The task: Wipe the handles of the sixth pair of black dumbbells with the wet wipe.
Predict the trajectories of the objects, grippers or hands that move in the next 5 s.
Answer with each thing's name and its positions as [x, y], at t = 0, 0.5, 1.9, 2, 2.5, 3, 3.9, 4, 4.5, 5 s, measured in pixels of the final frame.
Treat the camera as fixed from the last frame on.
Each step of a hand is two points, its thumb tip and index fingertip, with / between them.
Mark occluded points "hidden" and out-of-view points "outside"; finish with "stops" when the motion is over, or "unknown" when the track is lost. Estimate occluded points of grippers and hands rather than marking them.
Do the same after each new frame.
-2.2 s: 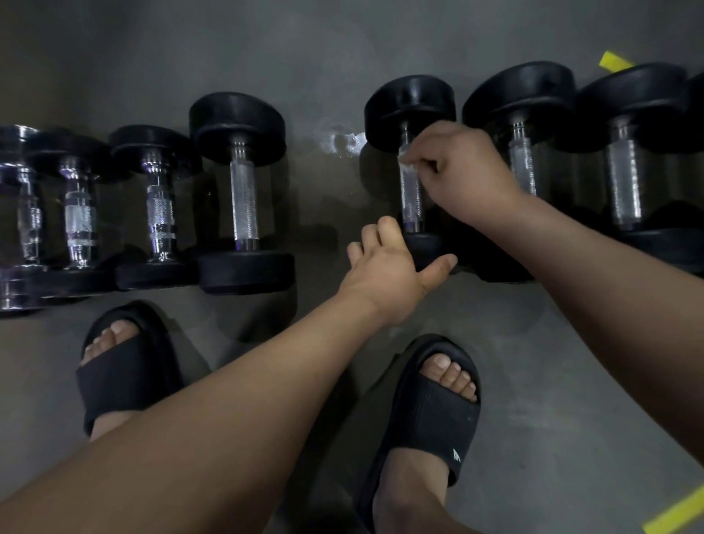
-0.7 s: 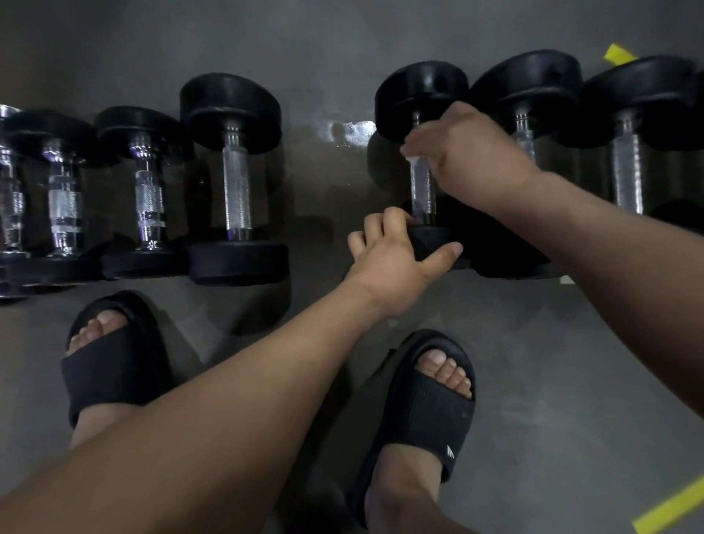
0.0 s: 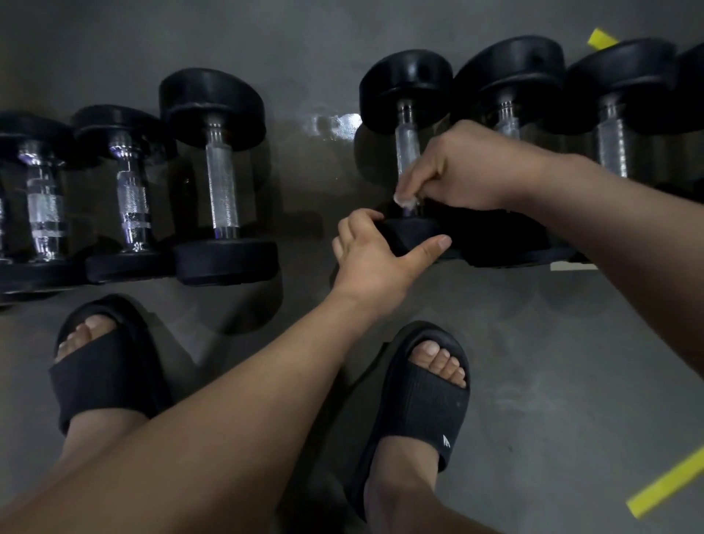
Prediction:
white wet wipe: [406, 203] [396, 192] [375, 133] [381, 164] [386, 193] [398, 172] [410, 178] [411, 176] [405, 184] [393, 170]
black dumbbell with steel handle: [408, 156] [401, 158] [365, 162] [366, 163] [372, 163] [385, 160] [407, 151] stops
left hand: [443, 240]/[380, 217] [417, 238]/[366, 217] [374, 228]/[339, 215] [372, 229]/[339, 216] [385, 228]/[345, 214] [400, 238]/[372, 211] [398, 170]/[402, 165] [403, 169]/[407, 166] [396, 182]/[396, 172] [364, 150]/[363, 157]
right hand: [423, 182]/[398, 194] [418, 184]/[394, 188] [381, 131]/[378, 136] [387, 157]/[382, 170] [392, 195]/[389, 193] [398, 172]/[405, 170] [429, 171]/[432, 167] [429, 168]/[429, 165] [422, 158]/[418, 162] [416, 151]/[412, 169]

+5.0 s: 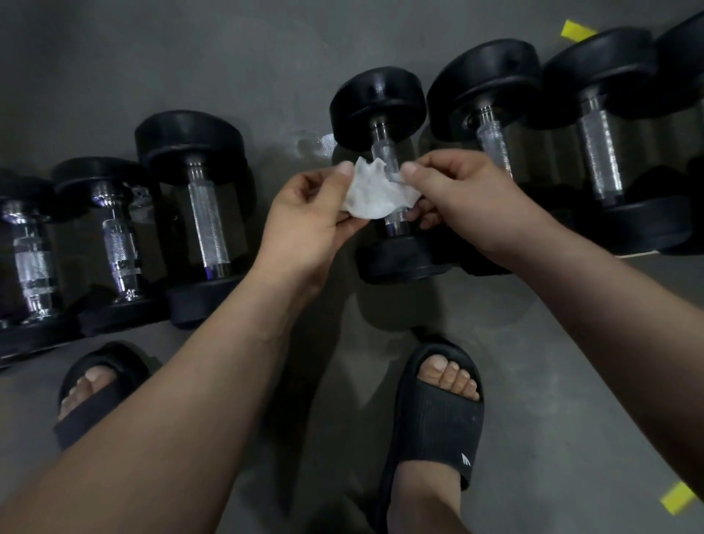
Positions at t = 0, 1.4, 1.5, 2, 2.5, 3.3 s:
white wet wipe: [378, 190] [362, 193] [346, 196] [390, 203] [392, 193] [393, 183]
black dumbbell with steel handle: [388, 172] [388, 172] [388, 172] [397, 172] [401, 167] [404, 169]
left hand: [346, 175]/[347, 181] [353, 191]/[358, 190] [334, 192]/[338, 195] [395, 204]/[388, 219] [403, 193]/[385, 200] [401, 178]/[382, 192]
right hand: [399, 169]/[397, 187] [394, 191]/[408, 190] [403, 197]/[413, 202] [420, 250]/[427, 230] [428, 257]/[434, 229] [430, 255]/[440, 223]

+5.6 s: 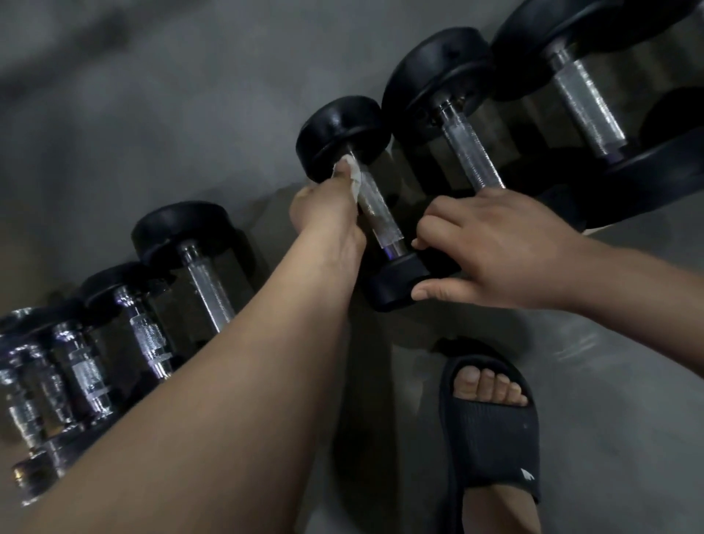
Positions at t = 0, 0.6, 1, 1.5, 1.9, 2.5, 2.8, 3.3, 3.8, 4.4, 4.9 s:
white wet wipe: [352, 174] [359, 180] [366, 197] [387, 228] [356, 202] [381, 191] [373, 179] [362, 173] [354, 187] [367, 215] [385, 233]
left hand: [346, 163]/[343, 185] [357, 165]/[352, 181] [370, 182]/[356, 195] [399, 208]/[363, 227] [362, 188]/[342, 204] [371, 221]/[383, 184] [359, 209]/[376, 167] [346, 200]/[368, 151] [357, 180]/[357, 185] [370, 205]/[360, 219] [390, 222]/[369, 231]

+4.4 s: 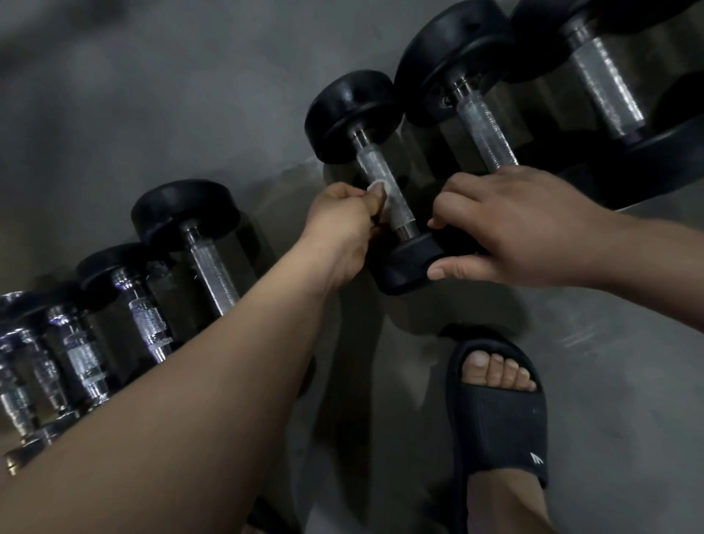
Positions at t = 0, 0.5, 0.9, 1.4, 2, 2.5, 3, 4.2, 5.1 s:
white wet wipe: [377, 196] [396, 215] [396, 193] [386, 175] [385, 221] [383, 233] [393, 177] [382, 143] [379, 153]
left hand: [380, 185]/[370, 199] [401, 203]/[379, 212] [405, 181]/[373, 191] [390, 162]/[368, 184] [394, 222]/[372, 214] [380, 245]/[366, 201] [339, 175]/[308, 113] [321, 201]/[315, 114] [361, 224]/[348, 221]
right hand: [433, 270]/[442, 218] [432, 270]/[441, 220] [431, 272]/[439, 219] [430, 273]/[440, 220] [428, 254]/[438, 228] [390, 228]/[401, 218] [390, 191]/[407, 186] [372, 133]/[377, 150] [365, 140]/[374, 154]

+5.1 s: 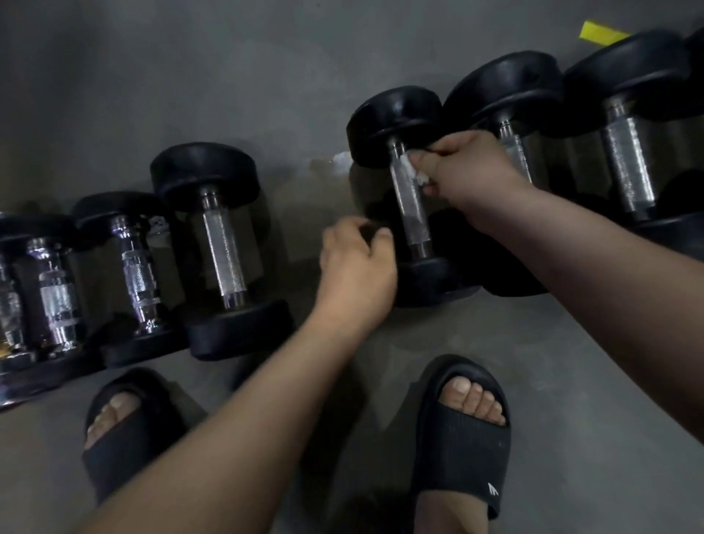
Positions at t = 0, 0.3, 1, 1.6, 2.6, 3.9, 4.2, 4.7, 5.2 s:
white wet wipe: [415, 168] [423, 227] [435, 242] [417, 246] [424, 242] [437, 243] [435, 243] [427, 229] [427, 203]
left hand: [385, 232]/[370, 225] [395, 246]/[401, 250] [390, 249]/[399, 254] [390, 247]/[397, 246] [433, 235]/[406, 252] [404, 252]/[404, 241] [388, 249]/[400, 229] [385, 254]/[400, 227] [387, 239]/[387, 193]
right hand: [406, 153]/[410, 168] [416, 217]/[441, 227] [431, 241]/[442, 250] [409, 246]/[437, 237] [467, 235]/[433, 248] [440, 247]/[437, 246] [442, 248]/[444, 246] [433, 228]/[436, 223] [430, 211]/[431, 206]

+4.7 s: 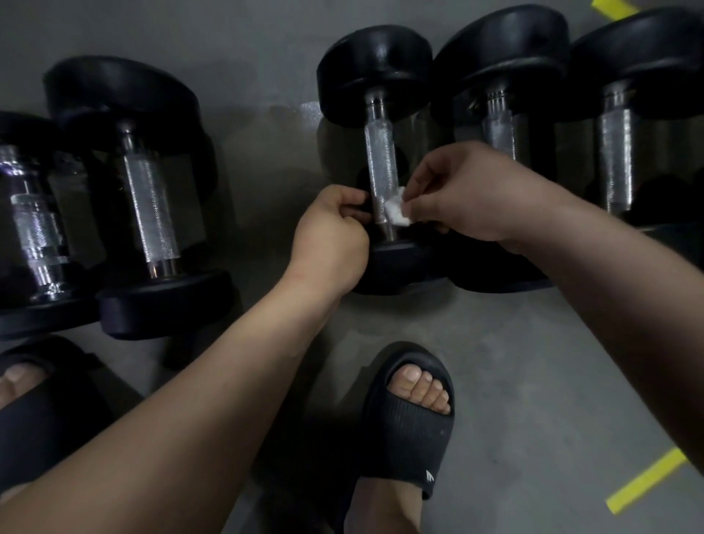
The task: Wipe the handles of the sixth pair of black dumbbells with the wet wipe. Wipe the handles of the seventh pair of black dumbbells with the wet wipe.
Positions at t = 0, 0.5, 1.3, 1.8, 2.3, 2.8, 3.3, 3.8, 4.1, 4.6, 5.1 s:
white wet wipe: [397, 208] [400, 178] [389, 127] [376, 187] outside outside [140, 181] [133, 153] [140, 159] [131, 162] [141, 165]
left hand: [347, 231]/[367, 202] [351, 215]/[356, 160] [345, 218]/[350, 187] [302, 229]/[304, 202] outside unknown
right hand: [403, 208]/[408, 203] [402, 188]/[404, 182] [388, 118]/[395, 133] [375, 184]/[387, 164] outside outside [134, 199]/[145, 175] [124, 160]/[115, 146] [149, 168]/[125, 146] [131, 159]/[119, 148] [142, 170]/[132, 157]

